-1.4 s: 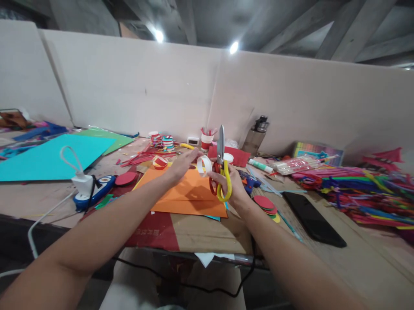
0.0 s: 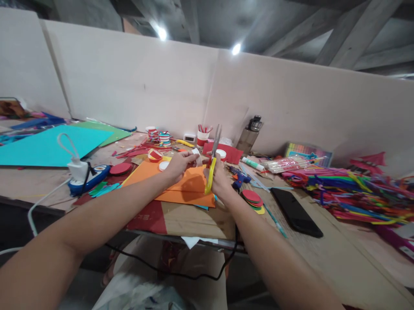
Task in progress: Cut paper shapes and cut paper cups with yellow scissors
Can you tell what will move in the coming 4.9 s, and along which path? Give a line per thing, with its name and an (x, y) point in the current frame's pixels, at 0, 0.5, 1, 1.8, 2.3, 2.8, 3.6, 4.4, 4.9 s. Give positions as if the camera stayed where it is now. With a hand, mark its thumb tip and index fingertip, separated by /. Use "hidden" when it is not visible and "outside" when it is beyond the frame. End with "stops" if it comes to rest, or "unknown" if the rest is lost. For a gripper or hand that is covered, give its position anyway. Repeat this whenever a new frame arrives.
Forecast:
yellow-handled scissors: (213, 160) (203, 162) (199, 162) stops
cut red and white paper cup piece: (196, 155) (186, 153) (185, 156) (182, 159) stops
left hand: (201, 155)/(196, 160) (188, 152)/(186, 153) (189, 151)/(187, 150) (188, 152)/(186, 152) (187, 152)/(185, 152) (187, 153)/(186, 152) (189, 154)/(188, 154) stops
right hand: (205, 170)/(204, 154) (201, 169)/(201, 157) (199, 170)/(200, 159) (199, 173)/(198, 160) (201, 173)/(199, 161) stops

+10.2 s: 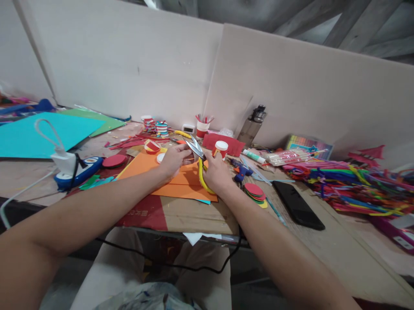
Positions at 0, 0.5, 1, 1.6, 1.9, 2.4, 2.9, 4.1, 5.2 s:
left hand: (194, 151)/(197, 148) (186, 145)/(187, 145) (187, 144)/(190, 146) (186, 143)/(188, 145) (186, 144)/(188, 146) (186, 144)/(188, 146) (188, 145)/(190, 147) stops

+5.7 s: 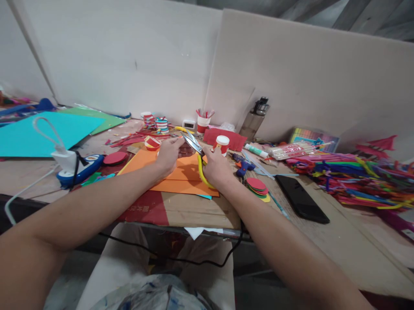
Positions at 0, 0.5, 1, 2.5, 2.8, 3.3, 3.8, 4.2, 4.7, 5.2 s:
left hand: (187, 138)/(190, 142) (187, 137)/(190, 143) (187, 136)/(190, 143) (187, 138)/(188, 143) (187, 138)/(187, 143) (183, 134)/(184, 140) (186, 135)/(187, 141) (183, 134)/(184, 137) stops

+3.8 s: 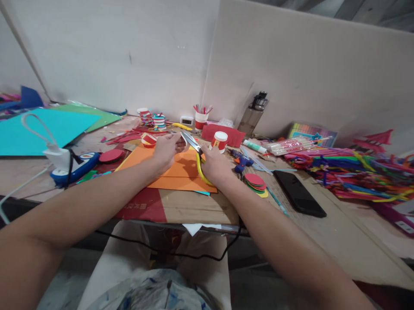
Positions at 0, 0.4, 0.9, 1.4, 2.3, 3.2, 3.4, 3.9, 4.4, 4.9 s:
left hand: (183, 131)/(184, 137) (180, 130)/(181, 133) (179, 132)/(180, 134) (179, 132)/(180, 135) (179, 133)/(178, 135) (183, 135)/(185, 138) (184, 136)/(186, 137) (188, 139)/(191, 139) stops

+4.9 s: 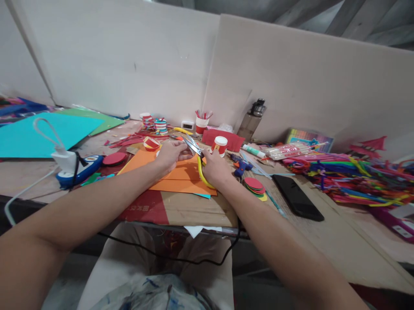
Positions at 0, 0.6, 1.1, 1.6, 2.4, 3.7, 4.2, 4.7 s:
left hand: (189, 146)/(192, 146) (185, 140)/(188, 143) (186, 140)/(188, 142) (185, 142)/(188, 144) (186, 140)/(188, 143) (190, 143)/(190, 143) (185, 138)/(187, 140) (186, 140)/(186, 141)

